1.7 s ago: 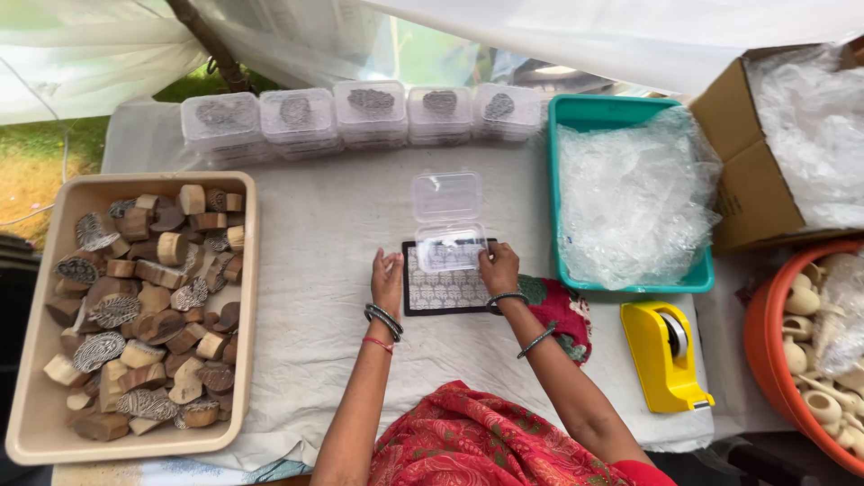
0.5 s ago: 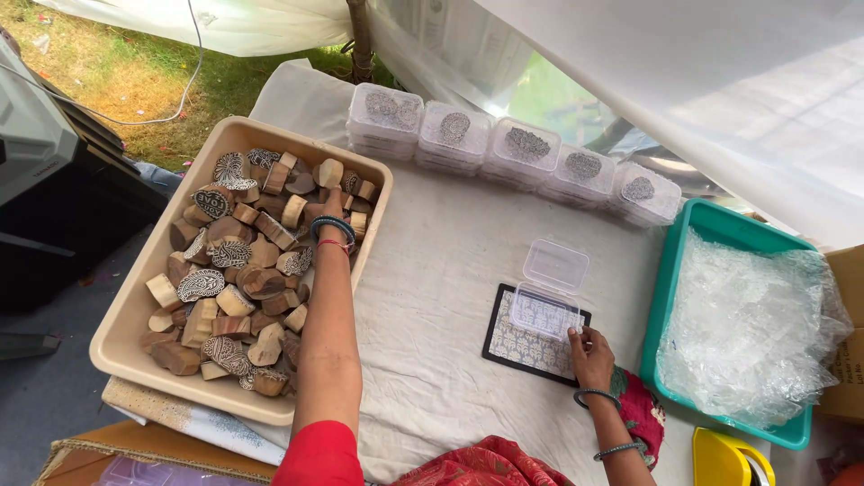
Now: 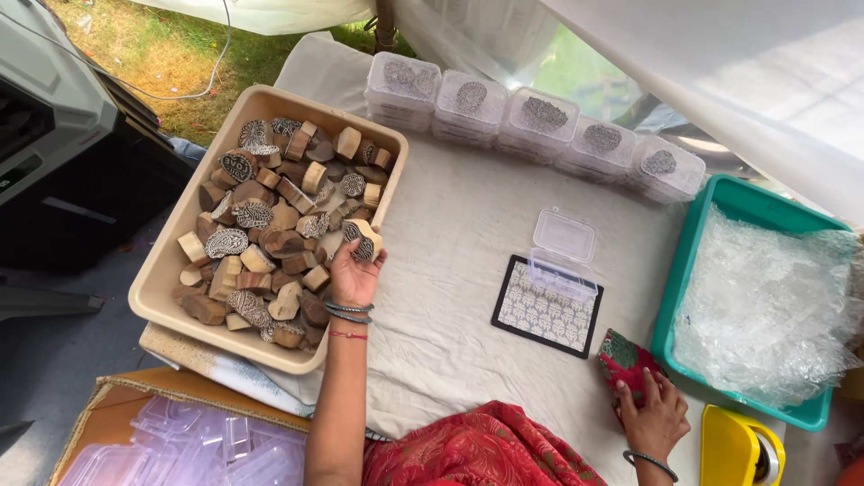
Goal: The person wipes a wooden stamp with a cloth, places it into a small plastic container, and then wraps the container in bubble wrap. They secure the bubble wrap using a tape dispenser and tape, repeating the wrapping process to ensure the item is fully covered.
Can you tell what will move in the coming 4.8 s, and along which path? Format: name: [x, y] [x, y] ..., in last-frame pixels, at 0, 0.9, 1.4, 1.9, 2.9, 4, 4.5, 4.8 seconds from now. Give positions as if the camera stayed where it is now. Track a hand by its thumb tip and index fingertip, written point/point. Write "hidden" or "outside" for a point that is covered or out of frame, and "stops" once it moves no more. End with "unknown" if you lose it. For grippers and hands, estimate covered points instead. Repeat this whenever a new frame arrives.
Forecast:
carved wooden stamp: [360, 240] [444, 320] [491, 366] [525, 349] [572, 310] [584, 341] [577, 372] [572, 357]
red floral cloth: [629, 370] [549, 369] [534, 350] [591, 377] [605, 331] [577, 354] [606, 366] [567, 371]
left hand: [356, 242]/[361, 228] [502, 343]/[518, 342] [479, 344]/[496, 339] [500, 322]/[540, 328] [556, 302]/[561, 291] [578, 320]/[584, 322] [581, 377]/[566, 320] [568, 391]/[586, 322]
right hand: [623, 383]/[643, 372] [530, 378]/[544, 366] [508, 360]/[525, 354] [595, 357]/[598, 348] [574, 343]/[605, 328] [603, 343]/[593, 328] [620, 378]/[616, 362] [580, 394]/[574, 370]

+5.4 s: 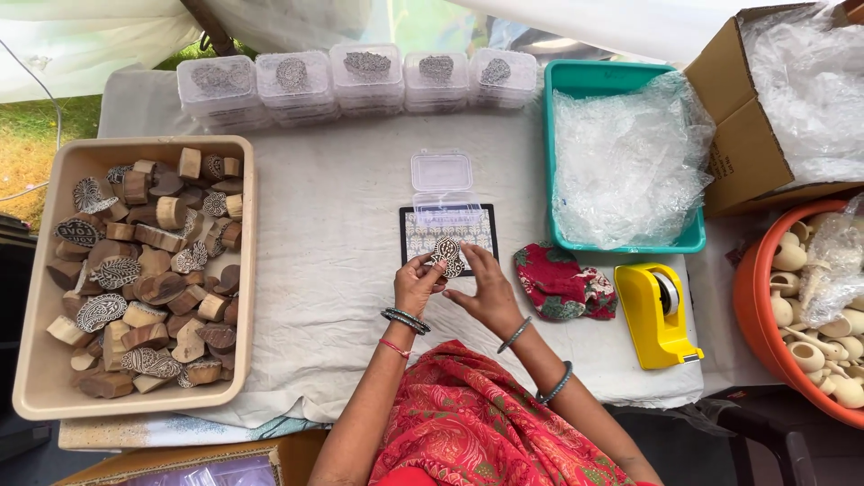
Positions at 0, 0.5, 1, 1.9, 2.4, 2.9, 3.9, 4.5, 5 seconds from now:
small clear plastic container with hinged lid: [445, 205] [436, 207] [433, 222] [434, 222] [436, 225] [435, 225] [440, 226] [438, 220] [447, 227]
carved wooden stamp: [448, 257] [474, 207] [442, 226] stops
left hand: [442, 263]/[438, 254] [431, 235]/[421, 216] [420, 258]/[414, 247] [419, 258]/[413, 248] [420, 261]/[415, 250] [411, 232]/[389, 208] [422, 255]/[425, 226] [438, 263]/[427, 223] [437, 258]/[428, 224]
right hand: [444, 290]/[462, 241] [467, 223]/[478, 201] [437, 244]/[447, 218] [435, 235]/[448, 222] [458, 207]/[472, 184] [466, 226]/[466, 221] [461, 255]/[459, 209] [448, 259]/[460, 219] [560, 176]/[573, 157]

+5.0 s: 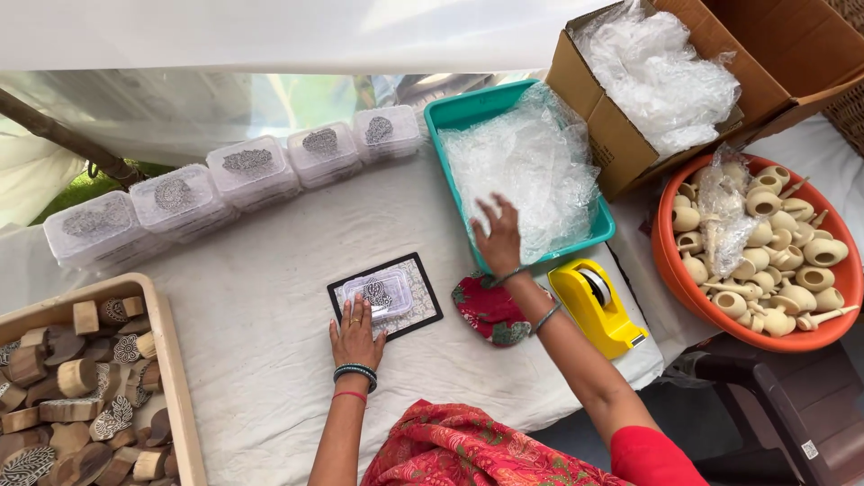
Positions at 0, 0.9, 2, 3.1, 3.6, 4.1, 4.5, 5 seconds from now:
sheet of bubble wrap: hidden [536, 187] [809, 266] [369, 340] [394, 315] [400, 311] [388, 304] [373, 305]
left hand: [385, 331]/[365, 300] [518, 221]/[508, 165] [542, 233]/[528, 196] [357, 368]/[359, 344] [318, 341]/[315, 335] [359, 367]/[327, 341] [360, 363]/[323, 334] [301, 381]/[271, 353]
right hand: [472, 221]/[478, 200] [543, 219]/[547, 208] outside [439, 335]/[438, 330] [448, 272]/[448, 271] [457, 290]/[461, 279] [448, 280]/[457, 255] [373, 319]/[373, 279]

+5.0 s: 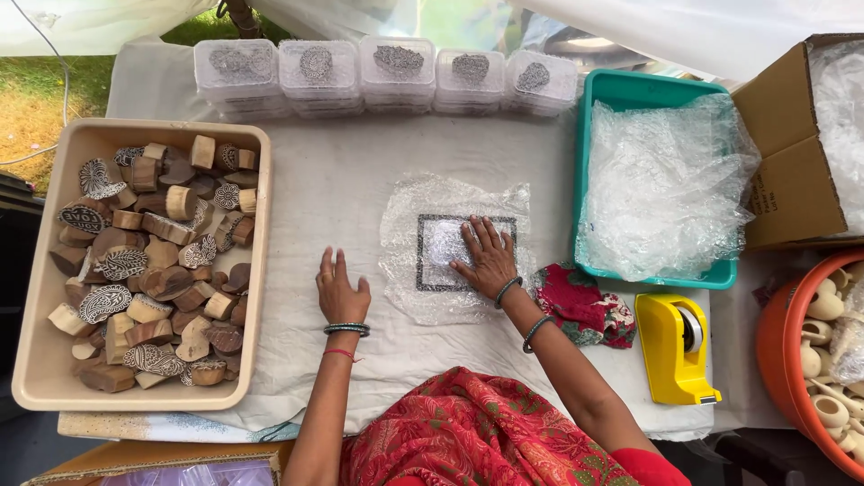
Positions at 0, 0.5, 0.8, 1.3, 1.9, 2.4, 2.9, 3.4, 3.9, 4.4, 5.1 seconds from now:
left hand: [360, 291]/[344, 255] [443, 273]/[454, 214] [441, 269]/[440, 212] [419, 241]/[420, 234] [450, 224]/[439, 166] [406, 216]/[407, 209] [397, 243]/[402, 238] [399, 252]/[405, 247] [401, 260]/[407, 255] [400, 263]/[405, 256] [448, 241]/[454, 224]
right hand: [450, 262]/[464, 223] [468, 281]/[481, 215] [474, 282]/[487, 220] [496, 225]/[502, 239] [473, 236]/[486, 196] [497, 234]/[493, 222] [514, 249]/[521, 228] [496, 200]/[503, 201] [495, 216]/[483, 199] [611, 146]/[632, 132] [488, 289]/[472, 268]

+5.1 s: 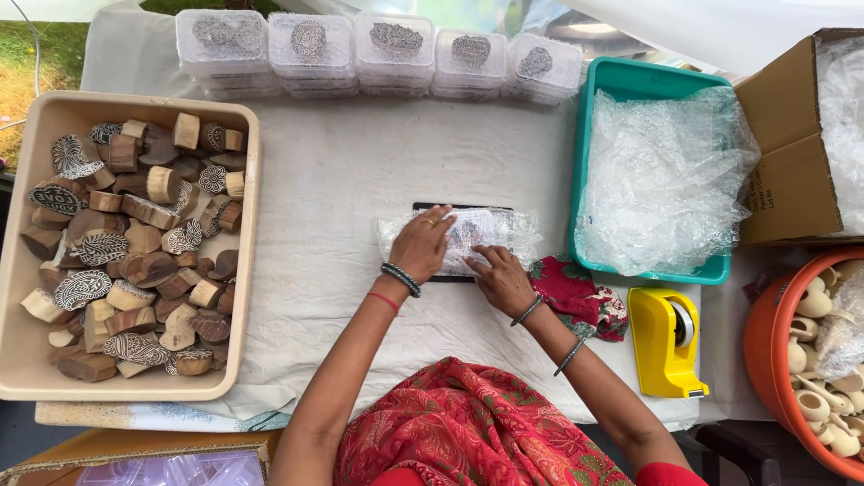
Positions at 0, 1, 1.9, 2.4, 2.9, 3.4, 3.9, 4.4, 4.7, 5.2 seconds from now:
left hand: [442, 232]/[448, 215] [439, 240]/[444, 207] [439, 253]/[439, 230] [436, 223]/[435, 219] [441, 230]/[439, 210] [442, 238]/[439, 198] [418, 207]/[419, 204] [425, 220]/[429, 188] [408, 202]/[422, 175] [418, 200]/[437, 179]
right hand: [480, 282]/[465, 260] [443, 243]/[451, 208] [482, 241]/[482, 224] [487, 217]/[490, 214] [488, 218]/[493, 210] [491, 222]/[491, 215] [494, 213]/[496, 206] [498, 205]/[497, 200] [494, 199]/[496, 198] [498, 206]/[496, 201]

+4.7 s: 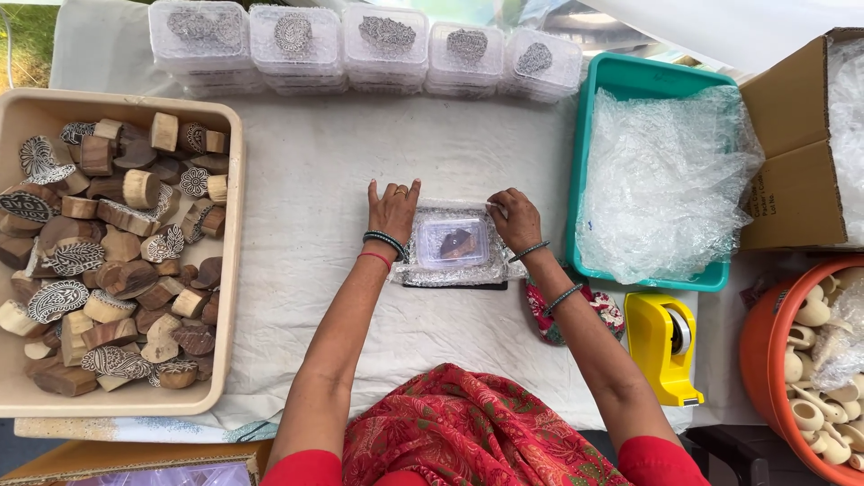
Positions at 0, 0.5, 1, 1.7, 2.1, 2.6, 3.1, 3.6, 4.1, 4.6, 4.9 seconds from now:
small clear plastic container with hinged lid: [452, 242] [452, 242] [452, 242] [452, 242] [454, 256] [454, 260] [454, 264] [448, 265] [451, 259] stops
left hand: [401, 207]/[416, 180] [411, 205]/[431, 183] [410, 251]/[417, 250] [440, 277]/[441, 243] [441, 279]/[443, 246] [452, 259]/[441, 240] [452, 255]/[439, 246] [446, 284]/[434, 254] [430, 252]/[429, 255] [435, 256]/[433, 253] [428, 250]/[428, 244]
right hand: [489, 206]/[491, 204] [494, 213]/[492, 208] [502, 245]/[495, 238] [509, 253]/[502, 242] [451, 275]/[453, 238] [487, 280]/[493, 260] [454, 288]/[454, 275] [450, 248]/[450, 248] [481, 266]/[491, 258] [473, 254]/[476, 248] [476, 241]/[482, 239]

